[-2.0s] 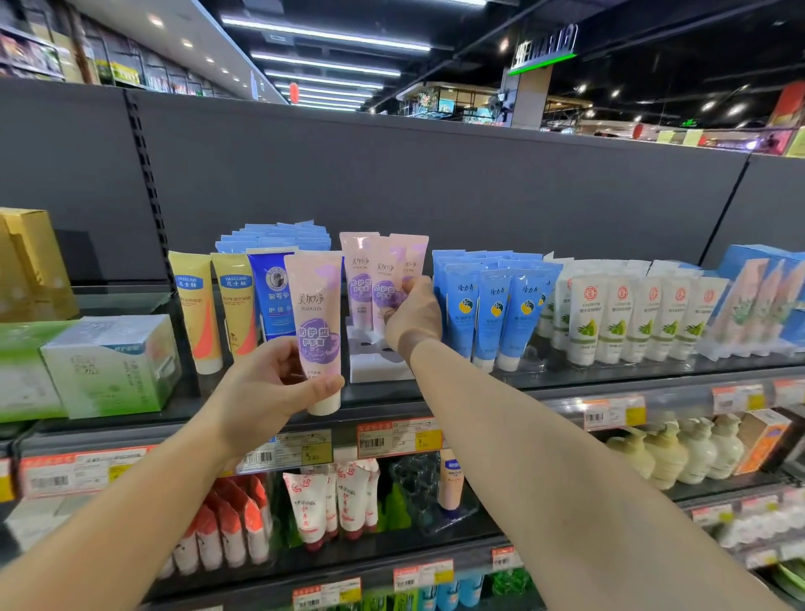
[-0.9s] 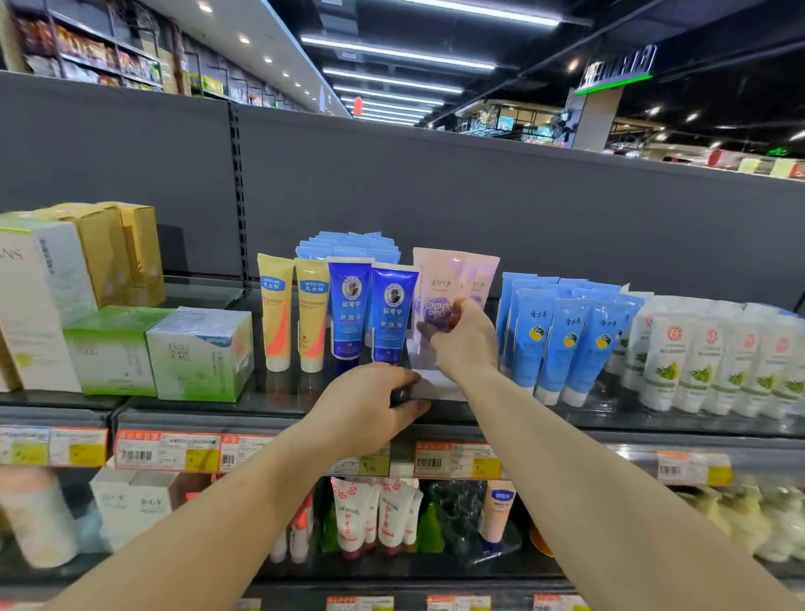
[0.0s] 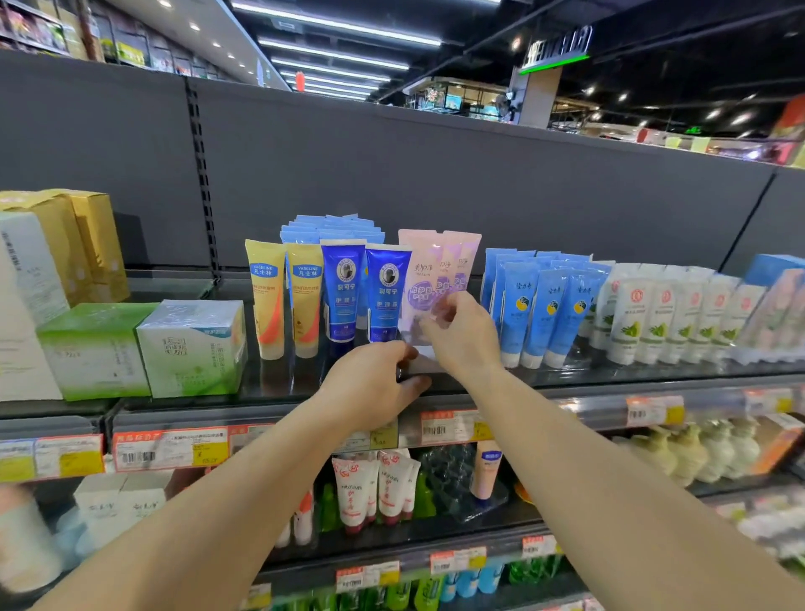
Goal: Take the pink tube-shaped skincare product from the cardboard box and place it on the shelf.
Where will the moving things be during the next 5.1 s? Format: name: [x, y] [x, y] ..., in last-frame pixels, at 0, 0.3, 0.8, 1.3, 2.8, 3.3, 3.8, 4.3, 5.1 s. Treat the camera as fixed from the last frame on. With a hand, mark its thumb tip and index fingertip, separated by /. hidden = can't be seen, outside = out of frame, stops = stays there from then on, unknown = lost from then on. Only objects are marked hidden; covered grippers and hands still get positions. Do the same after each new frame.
pink tube with purple label: hidden hidden hidden hidden outside outside outside outside [517, 581]
pink tube with purple label: hidden hidden hidden hidden outside outside outside outside [355, 540]
left hand: [427, 374]/[417, 347] [418, 394]/[410, 366] outside/[278, 531] outside outside outside outside outside outside/[362, 568]
right hand: [422, 313]/[437, 303] [439, 357]/[446, 335] outside/[344, 525] outside outside outside outside outside outside/[497, 574]

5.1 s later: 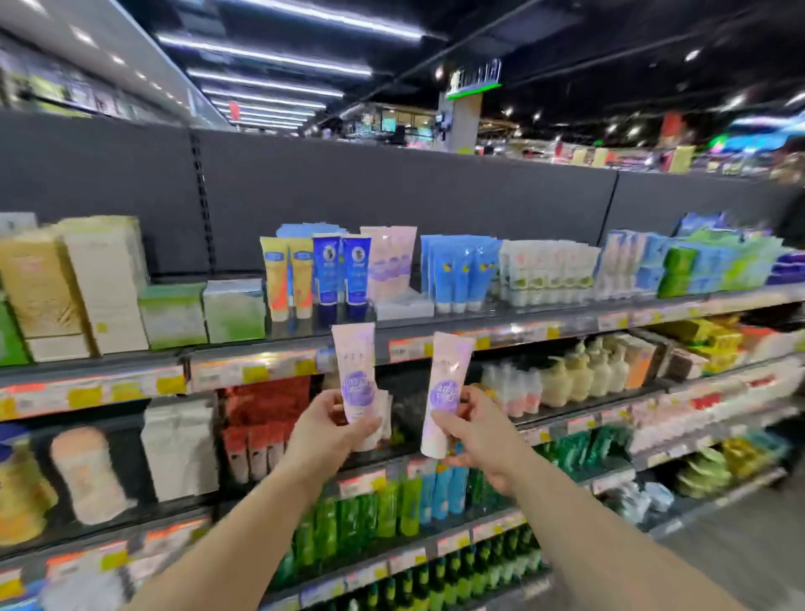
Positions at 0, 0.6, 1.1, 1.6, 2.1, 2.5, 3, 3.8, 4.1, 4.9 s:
pink tube with purple label: [445, 392] [414, 271] [401, 265] [410, 269] stops
pink tube with purple label: [358, 383] [354, 270] [340, 274] [362, 271] [377, 265] [401, 263] [395, 271] stops
left hand: [377, 419]/[364, 402] [370, 295]/[365, 286] [357, 294]/[348, 283] [374, 292]/[367, 279] [394, 286]/[388, 277] [381, 298]/[371, 284] [379, 308]/[374, 295] [375, 304]/[373, 296] [364, 328]/[354, 309] outside
right hand: [429, 414]/[438, 401] [398, 286]/[406, 274] [400, 266]/[399, 270] [415, 272]/[412, 276] [379, 275]/[382, 279] [396, 270]/[401, 270] [393, 280]/[399, 279] [393, 284]/[397, 288] [383, 323]/[389, 316] [49, 568]/[78, 493]

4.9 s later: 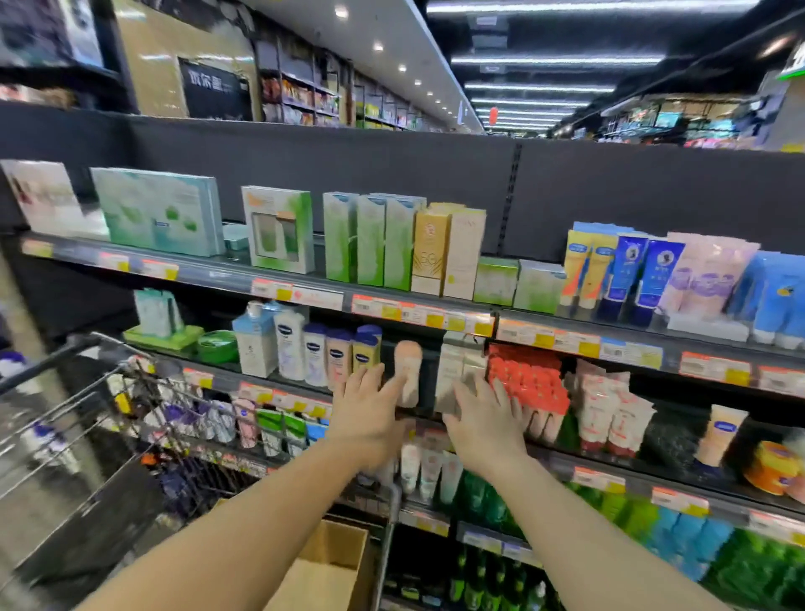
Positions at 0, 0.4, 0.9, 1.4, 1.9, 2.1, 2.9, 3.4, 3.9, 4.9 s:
pink tube with purple label: hidden [212, 576] [212, 576] [219, 571] [253, 532] [263, 523] [295, 555] [296, 542] [382, 432] [763, 321]
pink tube with purple label: hidden [241, 582] [241, 582] [241, 582] [241, 582] [241, 582] [239, 595] [257, 545] [354, 414] [657, 300]
left hand: [416, 412]/[404, 365] [244, 436]/[246, 399] [195, 547]/[206, 524] [201, 600]/[207, 569] [230, 574]/[239, 528] [239, 574]/[245, 527] [220, 604]/[223, 600] [248, 572]/[246, 562] [338, 443]/[347, 428] [674, 328]/[655, 321]
right hand: [445, 405]/[453, 371] [282, 435]/[300, 407] [263, 516]/[282, 495] [251, 570]/[268, 547] [243, 531]/[263, 534] [254, 525]/[262, 526] [285, 557]/[295, 557] [286, 544]/[296, 543] [371, 437]/[375, 432] [750, 322]/[759, 321]

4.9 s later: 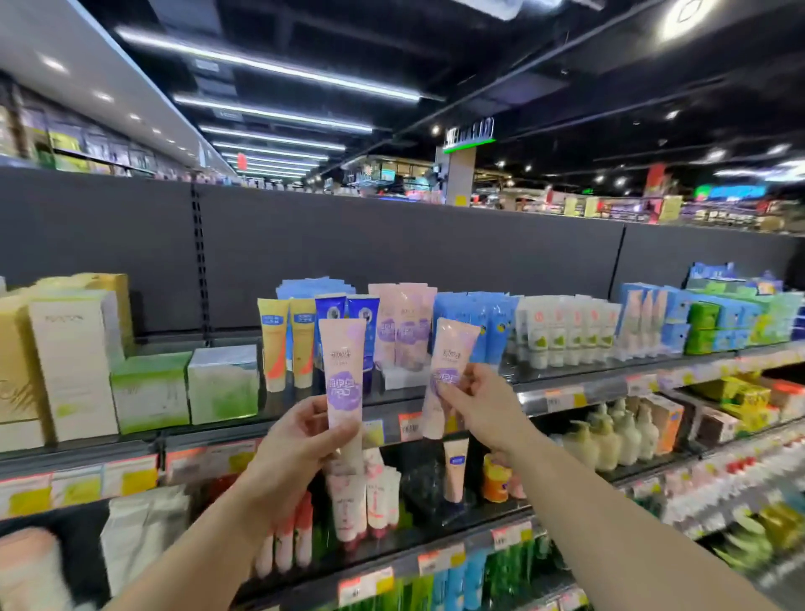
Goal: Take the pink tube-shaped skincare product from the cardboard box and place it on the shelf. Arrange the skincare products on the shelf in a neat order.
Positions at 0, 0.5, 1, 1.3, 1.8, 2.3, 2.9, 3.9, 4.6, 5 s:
pink tube with purple label: [445, 377] [401, 325] [394, 335] stops
pink tube with purple label: [343, 387] [348, 352] [368, 352] [392, 334] [427, 328] stops
left hand: [363, 422]/[354, 406] [376, 382]/[363, 365] [386, 380]/[379, 363] [414, 359]/[398, 345] [403, 367]/[399, 357] [403, 374]/[400, 360] [386, 368]/[382, 358] outside outside outside
right hand: [435, 382]/[442, 376] [396, 333]/[406, 337] [394, 340]/[402, 335] [406, 335]/[408, 339] [429, 332]/[430, 333] [429, 340]/[429, 343] [427, 351]/[432, 360] outside/[165, 572] outside outside

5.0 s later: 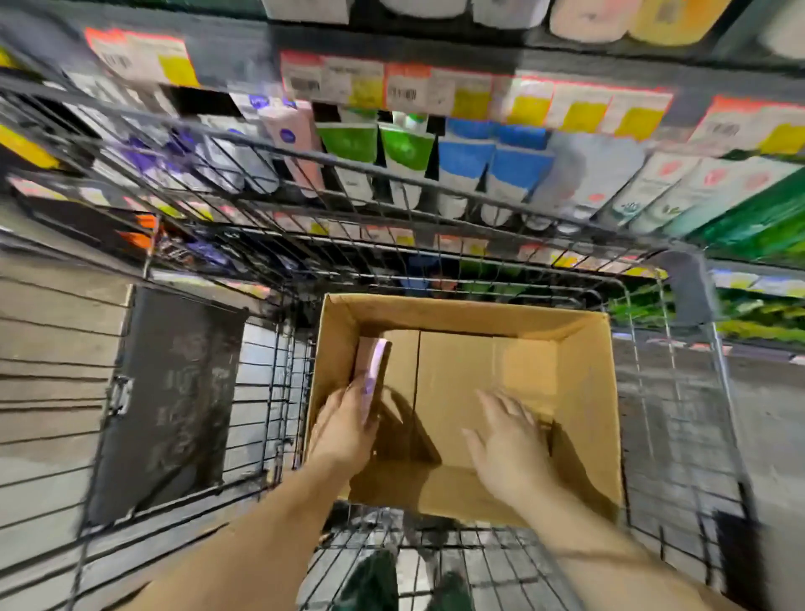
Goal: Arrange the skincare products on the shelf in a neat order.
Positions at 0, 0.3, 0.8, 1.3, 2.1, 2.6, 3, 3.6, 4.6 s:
pink tube with purple label: [371, 378] [378, 380] [486, 353] hidden hidden hidden hidden hidden hidden
left hand: [373, 413]/[360, 372] [384, 415]/[359, 373] [504, 436]/[482, 357] unknown
right hand: [463, 418]/[477, 380] [460, 419]/[472, 387] [472, 385]/[473, 375] outside unknown

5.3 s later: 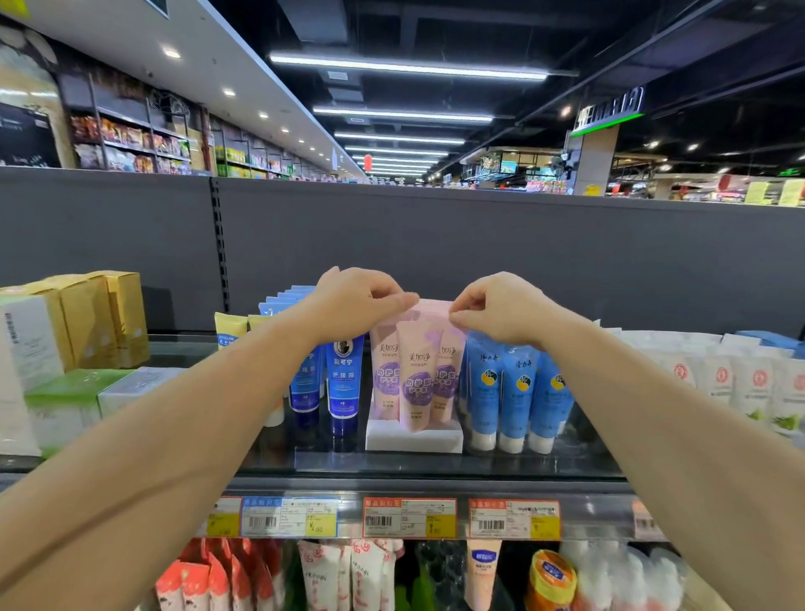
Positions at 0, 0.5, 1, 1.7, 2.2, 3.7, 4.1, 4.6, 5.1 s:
light blue tube with yellow logo: [552, 396] [552, 396] [552, 396] [576, 382] [569, 381] [577, 377] [581, 383] [580, 388] [582, 392]
left hand: [412, 288]/[403, 306] [417, 320]/[413, 324] [473, 311]/[466, 313] [525, 339]/[519, 332] [548, 330]/[536, 317] [546, 334]/[537, 331] [545, 334]/[536, 332] [562, 334]/[546, 331] [596, 333]/[587, 332]
right hand: [450, 317]/[446, 321] [454, 315]/[444, 319] [530, 292]/[518, 298] [567, 344]/[562, 342] [577, 328]/[572, 330] [589, 328]/[579, 330] [595, 336]/[584, 336] [599, 334]/[585, 319] [602, 390]/[594, 364]

